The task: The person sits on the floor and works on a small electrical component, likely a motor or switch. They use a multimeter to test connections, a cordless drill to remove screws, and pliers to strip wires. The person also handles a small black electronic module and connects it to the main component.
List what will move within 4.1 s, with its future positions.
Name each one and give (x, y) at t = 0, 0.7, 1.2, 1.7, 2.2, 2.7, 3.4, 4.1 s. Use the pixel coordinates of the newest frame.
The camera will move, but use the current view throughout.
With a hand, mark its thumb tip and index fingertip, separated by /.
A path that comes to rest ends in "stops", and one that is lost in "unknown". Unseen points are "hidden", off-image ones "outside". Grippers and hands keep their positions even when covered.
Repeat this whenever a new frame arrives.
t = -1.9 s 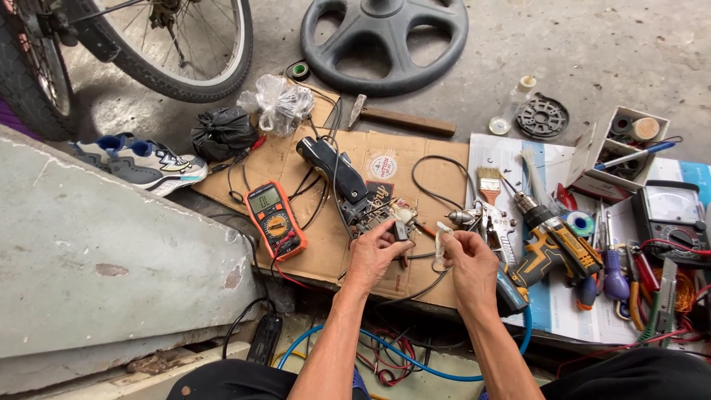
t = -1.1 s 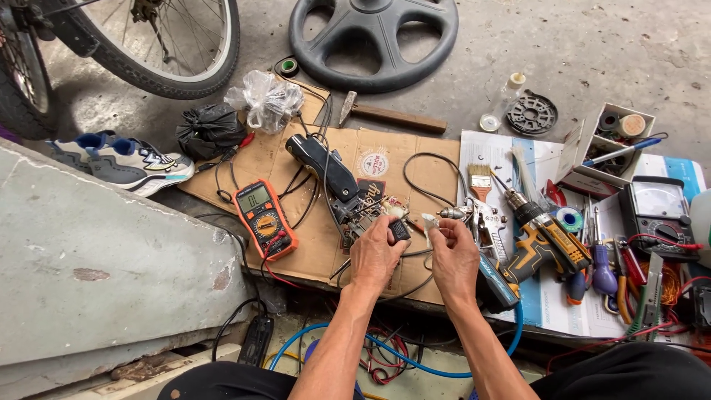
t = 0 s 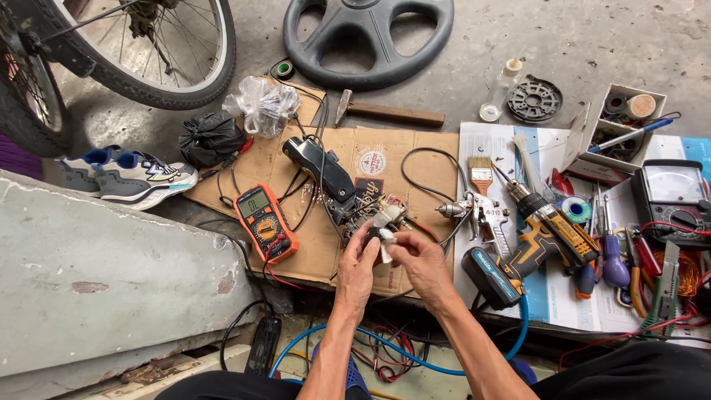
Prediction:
small black capacitor with wire leads: (381, 234) (382, 238) (382, 236) (382, 234) (382, 233) (378, 230) (390, 252) (402, 274)
crumpled strip of white tape: (386, 241) (384, 227) (386, 228) (388, 227) (400, 219) (385, 225) (417, 241) (426, 242)
left hand: (377, 237)/(372, 217) (376, 231)/(373, 217) (386, 234)/(380, 219) (387, 234)/(383, 220) (376, 234)/(376, 222) (377, 229)/(375, 213) (392, 236)/(378, 228) (407, 284)/(401, 264)
right hand: (387, 249)/(387, 236) (386, 234)/(386, 225) (392, 238)/(394, 227) (391, 236)/(390, 234) (403, 224)/(405, 218) (386, 239)/(382, 228) (421, 250)/(419, 245) (436, 254)/(436, 241)

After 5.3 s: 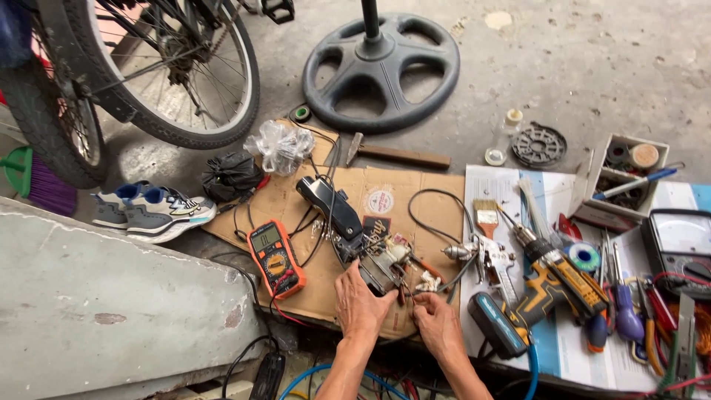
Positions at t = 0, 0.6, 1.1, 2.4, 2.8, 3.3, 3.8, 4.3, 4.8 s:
metal fan motor with black switch housing: (358, 244) (387, 223) (368, 228) (357, 253) stops
small black capacitor with wire leads: hidden (418, 316) (396, 319) hidden hidden hidden hidden hidden hidden
left hand: (397, 293)/(357, 261) (414, 279)/(380, 244) (356, 276)/(364, 257) (370, 317)/(375, 314) (372, 313)/(377, 311) (372, 307)/(376, 308) (367, 296)/(373, 304) (372, 298)/(373, 300) (354, 284)/(362, 291)
right hand: (419, 309)/(412, 303) (415, 287)/(409, 279) (389, 287)/(380, 274) (383, 337)/(383, 320) (388, 330)/(383, 322) (377, 330)/(381, 335) (377, 328)/(380, 335) (374, 322)/(378, 330) (369, 330)/(374, 335)

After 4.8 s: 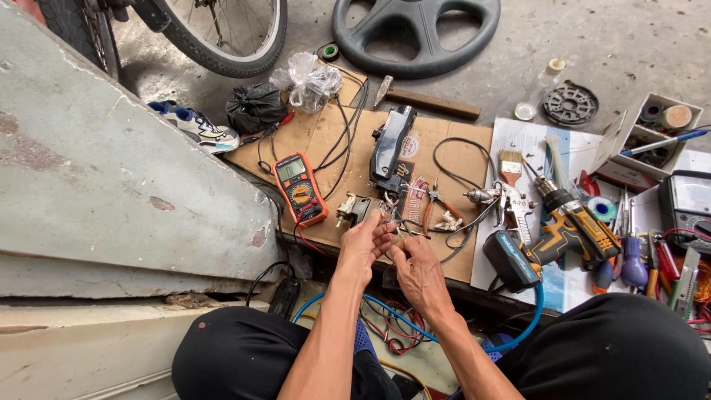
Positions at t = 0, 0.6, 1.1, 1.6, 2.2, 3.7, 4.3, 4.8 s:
left hand: (381, 210)/(386, 220) (404, 232)/(402, 232) (409, 232)/(404, 234) (394, 215)/(390, 220) (400, 228)/(397, 228) (393, 217)/(392, 220) (401, 221)/(401, 224) (402, 223)/(402, 226)
right hand: (393, 251)/(396, 257) (396, 259)/(400, 261) (409, 250)/(406, 257) (407, 256)/(403, 263) (403, 251)/(399, 259) (412, 229)/(408, 232) (402, 237)/(401, 236) (400, 234)/(397, 241)

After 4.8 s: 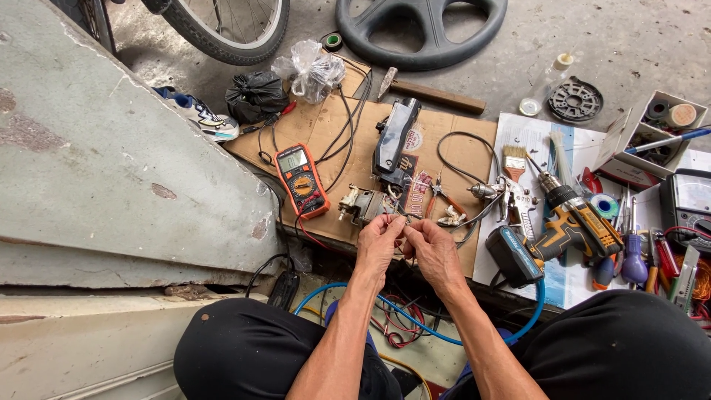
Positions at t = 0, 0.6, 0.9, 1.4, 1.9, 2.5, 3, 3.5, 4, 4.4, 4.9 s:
right hand: (404, 228)/(400, 236) (410, 230)/(404, 237) (410, 229)/(402, 234) (409, 229)/(406, 213) (408, 224)/(409, 224) (417, 227)/(416, 218) (413, 219)/(411, 223) (417, 221)/(412, 223) (410, 229)/(412, 223) (414, 223)/(413, 223) (415, 227)/(411, 239)

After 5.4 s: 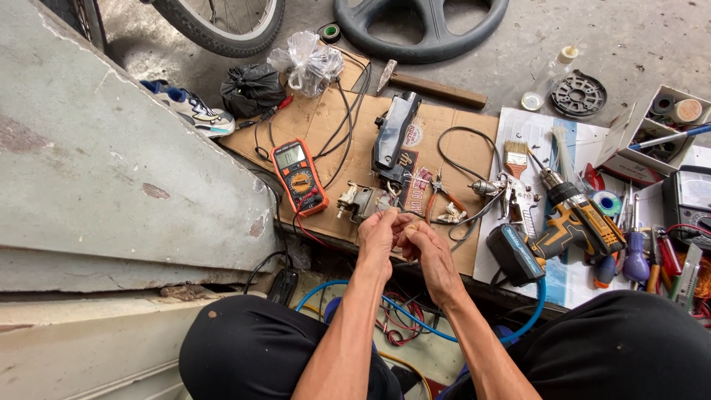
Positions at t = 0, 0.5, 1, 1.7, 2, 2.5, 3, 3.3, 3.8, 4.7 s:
small black capacitor with wire leads: (418, 247) (425, 244) hidden hidden hidden hidden hidden hidden hidden (410, 272)
left hand: (400, 210)/(401, 213) (410, 224)/(399, 211) (406, 218)/(405, 214) (391, 229)/(391, 236) (394, 230)/(392, 235) (392, 233)/(393, 243) (393, 229)/(399, 237) (408, 227)/(408, 226) (398, 221)/(398, 226) (391, 253)/(389, 225)
right hand: (409, 232)/(400, 244) (445, 220)/(452, 201) (403, 236)/(403, 229) (404, 239)/(402, 232) (405, 237)/(404, 230) (404, 240)/(407, 232) (404, 242)/(403, 237) (406, 235)/(400, 234) (409, 233)/(402, 243) (436, 236)/(427, 232)

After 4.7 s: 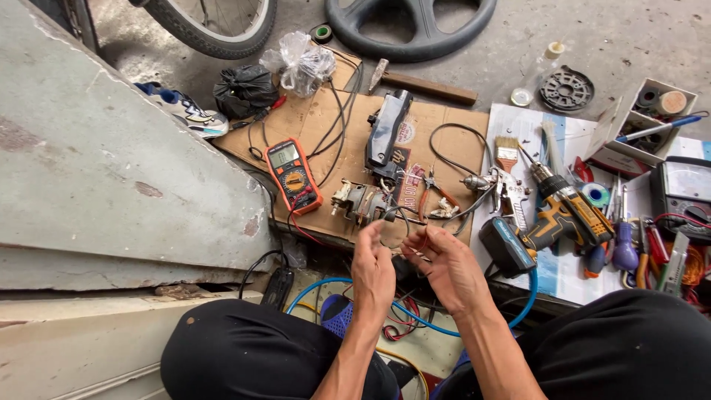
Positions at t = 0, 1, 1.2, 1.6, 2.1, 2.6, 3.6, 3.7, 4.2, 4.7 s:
small black capacitor with wire leads: (402, 267) (408, 246) (407, 247) (401, 257) (399, 248) (398, 249) (397, 250) (396, 250) (396, 254) (405, 262)
left hand: (383, 248)/(380, 221) (408, 257)/(400, 235) (405, 259)/(397, 232) (393, 253)/(405, 258) (380, 240)/(412, 259) (378, 241)/(412, 257) (379, 242)/(413, 258) (378, 243)/(414, 257) (382, 239)/(393, 237) (405, 242)/(405, 232)
right hand: (427, 230)/(419, 227) (452, 233)/(445, 237) (452, 232)/(444, 237) (444, 231)/(430, 227) (410, 253)/(404, 246) (411, 251)/(402, 244) (410, 251)/(404, 244) (411, 251)/(404, 243) (409, 254)/(399, 244) (414, 256)/(402, 248)

